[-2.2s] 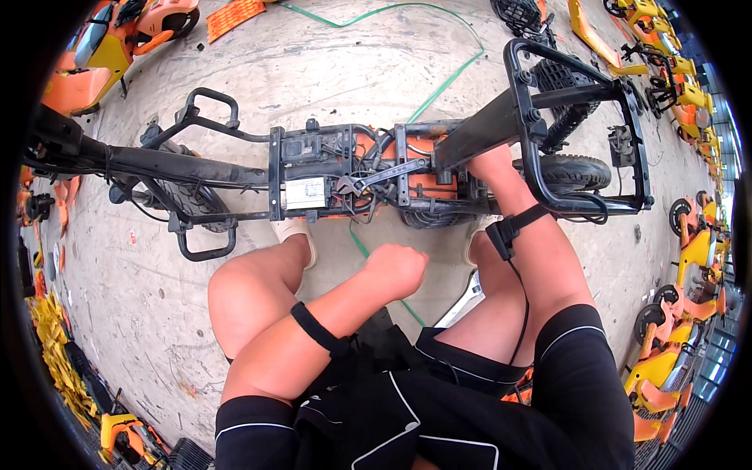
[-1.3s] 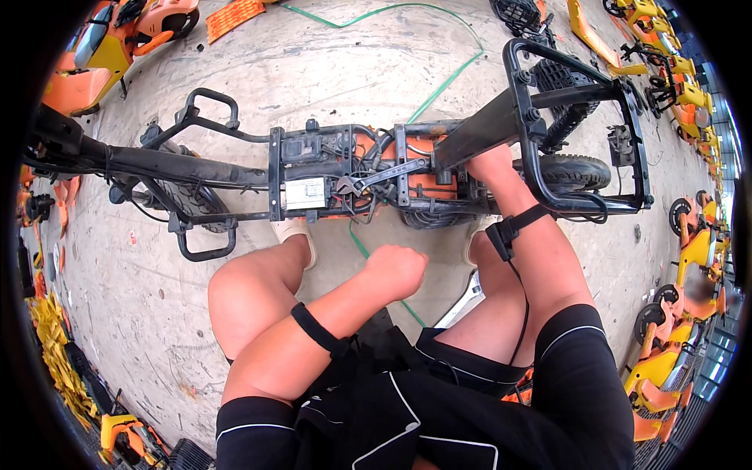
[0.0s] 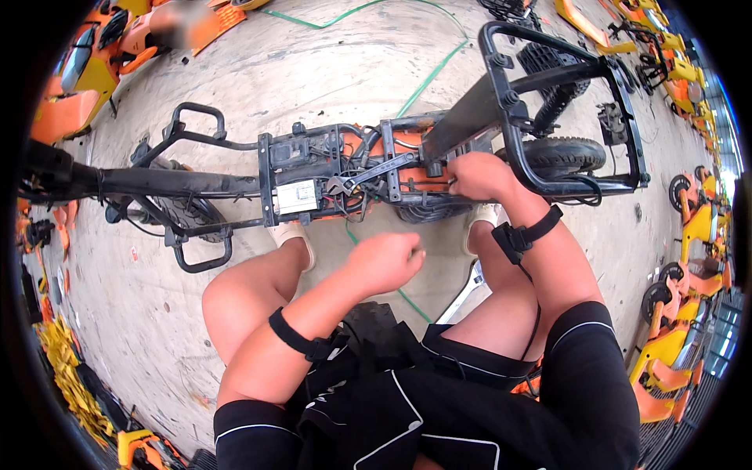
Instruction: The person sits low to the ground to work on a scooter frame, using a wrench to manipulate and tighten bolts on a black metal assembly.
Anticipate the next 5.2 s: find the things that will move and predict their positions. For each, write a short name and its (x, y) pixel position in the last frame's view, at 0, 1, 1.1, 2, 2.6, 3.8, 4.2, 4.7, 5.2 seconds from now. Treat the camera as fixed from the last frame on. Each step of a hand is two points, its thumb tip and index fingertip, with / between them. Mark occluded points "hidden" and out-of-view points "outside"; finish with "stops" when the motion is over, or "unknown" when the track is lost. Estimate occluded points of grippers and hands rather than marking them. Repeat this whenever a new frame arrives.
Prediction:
handful of dark bolts: hidden (303, 154) (268, 145) hidden hidden hidden hidden hidden hidden
left hand: (419, 252)/(411, 254) (287, 110)/(313, 119) (248, 109)/(270, 110) (385, 203)/(380, 184) (428, 195)/(426, 184) (441, 181)/(437, 173) (443, 187)/(437, 177) (423, 185)/(419, 175) (407, 195)/(402, 184)
right hand: (455, 190)/(457, 180) (421, 215)/(425, 211) (414, 214)/(414, 217) (394, 195)/(396, 189) (531, 126)/(530, 108) (515, 74)/(532, 77) (520, 75)/(530, 75) (530, 79)/(533, 77) (537, 74)/(533, 70)

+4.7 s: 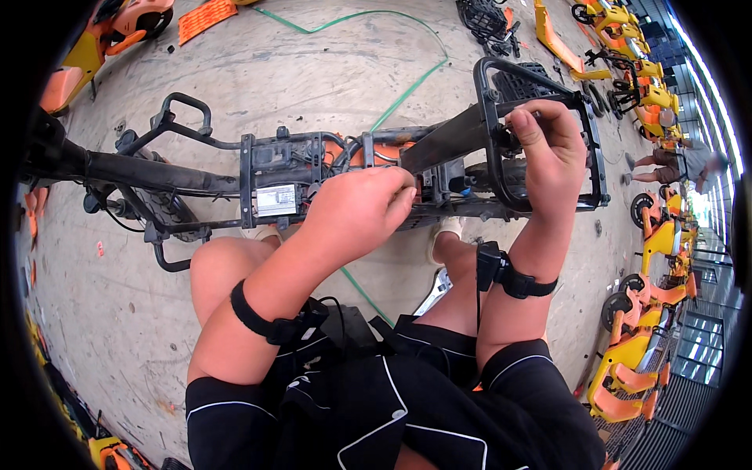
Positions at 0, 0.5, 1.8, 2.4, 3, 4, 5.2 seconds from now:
dark adjustable wrench: hidden hidden (343, 191) (521, 228) (542, 237) (533, 182) (544, 171)
left hand: (411, 198)/(407, 188) (395, 206)/(391, 196) (268, 103)/(284, 105) (400, 117)/(400, 117) (510, 120)/(488, 101) (505, 121)/(501, 110) (506, 124)/(504, 123)
right hand: (516, 114)/(517, 111) (522, 110)/(517, 105) (356, 204)/(357, 198) (537, 233)/(513, 229) (557, 216)/(538, 221) (544, 151)/(527, 183) (538, 129)/(535, 173)

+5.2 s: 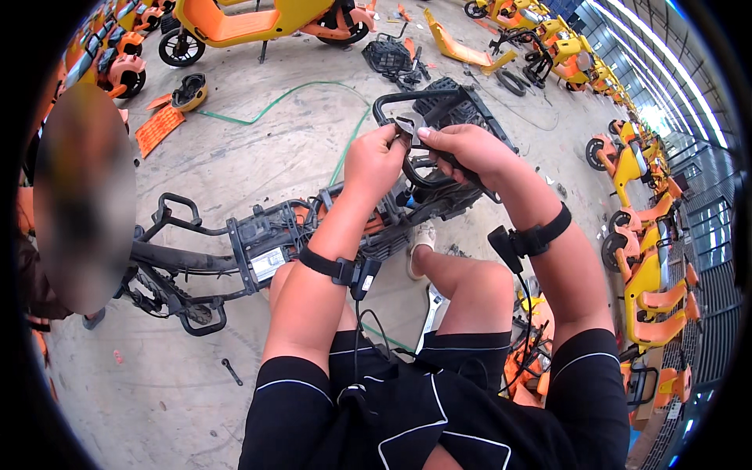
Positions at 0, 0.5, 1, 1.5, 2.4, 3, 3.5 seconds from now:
dark adjustable wrench: (444, 155) (445, 157) (434, 138) (428, 130) (397, 127) (393, 126) (401, 124)
right hand: (421, 129)/(436, 159) (421, 125)/(434, 161) (412, 139)/(435, 148) (406, 147)/(424, 138) (408, 146)/(413, 133) (407, 144)/(413, 135) (412, 140)/(415, 122)

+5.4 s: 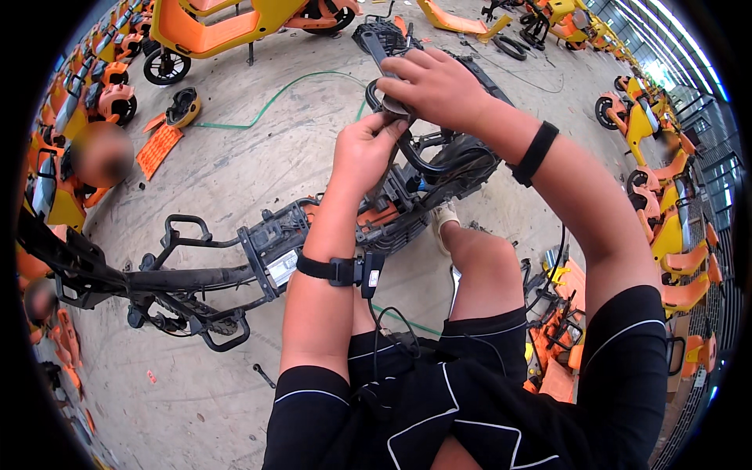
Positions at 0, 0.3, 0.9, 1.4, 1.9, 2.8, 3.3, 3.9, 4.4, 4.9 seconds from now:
dark adjustable wrench: (385, 70) (399, 91) (366, 84) (341, 79) (330, 168) (443, 145) (465, 124) (443, 76) (428, 102) (402, 151)
left hand: (403, 124)/(404, 119) (405, 124)/(406, 119) (404, 125)/(404, 118) (401, 129)/(401, 125) (390, 127)/(385, 110) (411, 124)/(405, 120) (416, 123)/(408, 124) (417, 124)/(410, 119) stops
right hand: (407, 99)/(388, 87) (419, 95)/(389, 81) (370, 76)/(385, 59) (340, 92)/(338, 78) (353, 164)/(330, 157) (473, 206)/(470, 186) (509, 162)/(498, 139) (448, 53)/(440, 53) (320, 90)/(292, 79) (422, 246)/(411, 239)

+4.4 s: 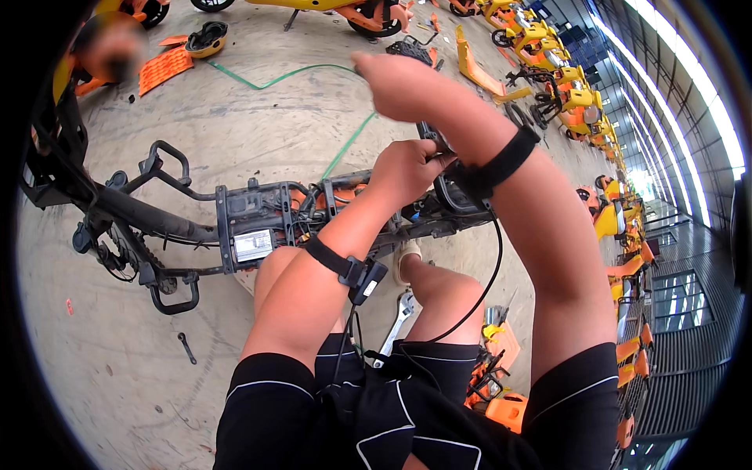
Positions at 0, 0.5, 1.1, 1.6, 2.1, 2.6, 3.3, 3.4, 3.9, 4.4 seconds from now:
dark adjustable wrench: (468, 147) (450, 183) (483, 176) (477, 131) (454, 113) (416, 153) (485, 173) (487, 168) (463, 118) (431, 168)
left hand: (445, 159)/(442, 155) (444, 160)/(445, 151) (451, 160)/(443, 152) (449, 155)/(446, 145) (449, 158)/(450, 154) (438, 169)/(431, 144) (446, 159)/(444, 151) stops
right hand: (382, 90)/(359, 65) (434, 271)/(429, 261) (511, 221)/(511, 207) (508, 122)/(507, 122) (434, 68)/(433, 53) (345, 197)/(332, 175) (531, 215)/(529, 193) (527, 200)/(527, 179) (459, 85)/(464, 69) (378, 224)/(365, 206)

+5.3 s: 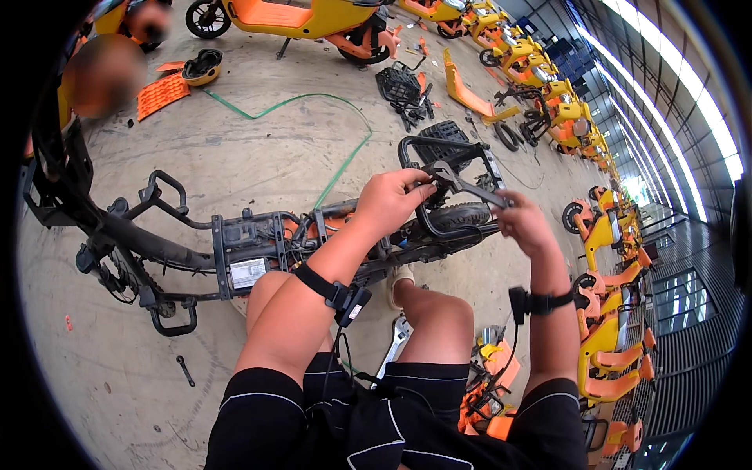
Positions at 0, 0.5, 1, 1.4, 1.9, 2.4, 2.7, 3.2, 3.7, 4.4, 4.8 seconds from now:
dark adjustable wrench: (470, 189) (433, 153) (426, 195) (465, 211) (464, 181) (431, 153) (363, 178) (465, 214) (464, 174) (402, 160) (451, 218)
left hand: (432, 189)/(426, 180) (429, 191)/(424, 182) (418, 195)/(419, 189) (428, 189)/(420, 182) (429, 189)/(421, 182) (427, 189)/(421, 185) (417, 186)/(413, 172) (425, 188)/(421, 180) (430, 189)/(423, 179) (427, 195)/(419, 170) (423, 193)/(422, 181)
right hand: (497, 210)/(494, 194) (403, 117)/(411, 91) (396, 248)/(383, 234) (476, 256)/(480, 240) (500, 197)/(492, 182) (420, 107)/(425, 80) (372, 187)/(355, 168) (475, 258)/(485, 240) (498, 169)/(491, 168) (339, 173)/(318, 143) (462, 276)/(462, 264)

